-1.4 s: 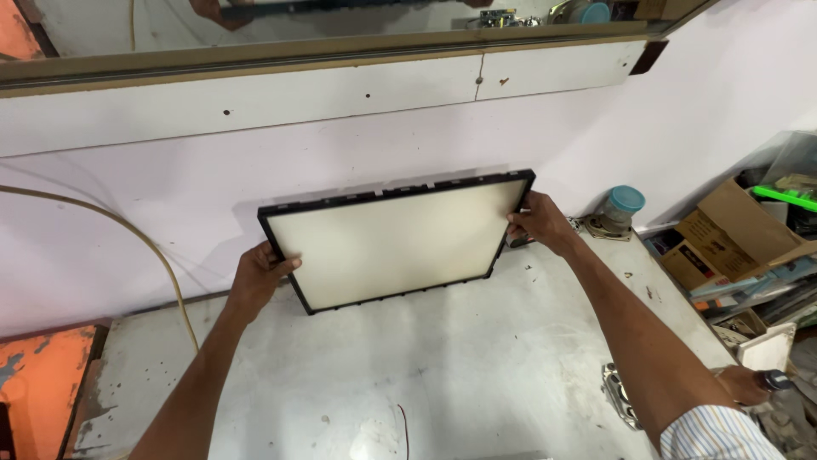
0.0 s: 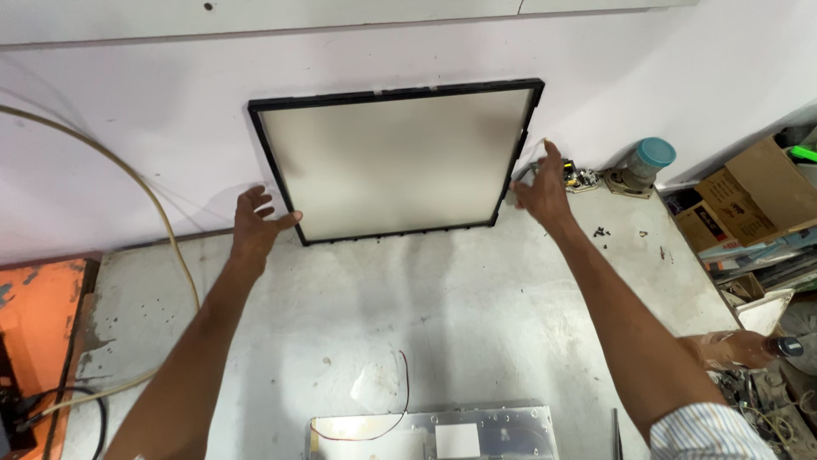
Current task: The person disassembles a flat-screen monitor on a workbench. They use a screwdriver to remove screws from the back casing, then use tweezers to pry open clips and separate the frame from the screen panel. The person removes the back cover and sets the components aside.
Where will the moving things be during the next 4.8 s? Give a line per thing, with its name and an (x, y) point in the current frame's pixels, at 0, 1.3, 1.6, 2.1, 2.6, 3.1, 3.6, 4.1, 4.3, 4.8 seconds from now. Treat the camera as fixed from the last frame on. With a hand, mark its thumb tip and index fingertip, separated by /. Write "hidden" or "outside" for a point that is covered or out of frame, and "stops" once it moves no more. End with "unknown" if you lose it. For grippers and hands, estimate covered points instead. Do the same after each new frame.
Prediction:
white backlight panel with metal back: (431, 441) outside outside outside outside (470, 423) outside outside outside outside
left hand: (300, 219)/(264, 192) outside outside outside outside (265, 446)/(256, 392) (286, 413)/(278, 389) (317, 402)/(304, 390) (327, 397)/(315, 385) (336, 385)/(327, 371)
right hand: (516, 187)/(550, 142) outside outside outside outside (710, 394)/(662, 348) (638, 376)/(609, 363) (587, 402)/(574, 418) (575, 409)/(564, 396) (563, 415)/(557, 393)

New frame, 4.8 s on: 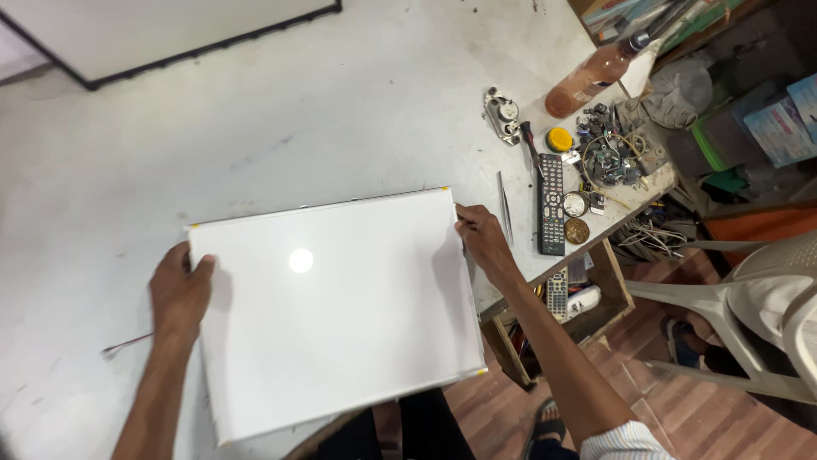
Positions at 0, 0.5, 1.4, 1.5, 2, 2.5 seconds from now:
white backlight panel with metal back: (334, 310) (323, 288) (387, 255) (393, 252) (399, 232) (394, 251)
left hand: (210, 255)/(197, 244) (187, 250)/(166, 238) (194, 225)/(210, 212) (197, 219)/(206, 205) (203, 196)/(213, 177) (217, 211)/(235, 204)
right hand: (458, 222)/(451, 205) (452, 206)/(441, 192) (514, 180)/(504, 169) (522, 183)/(514, 170) (541, 162)/(540, 143) unknown

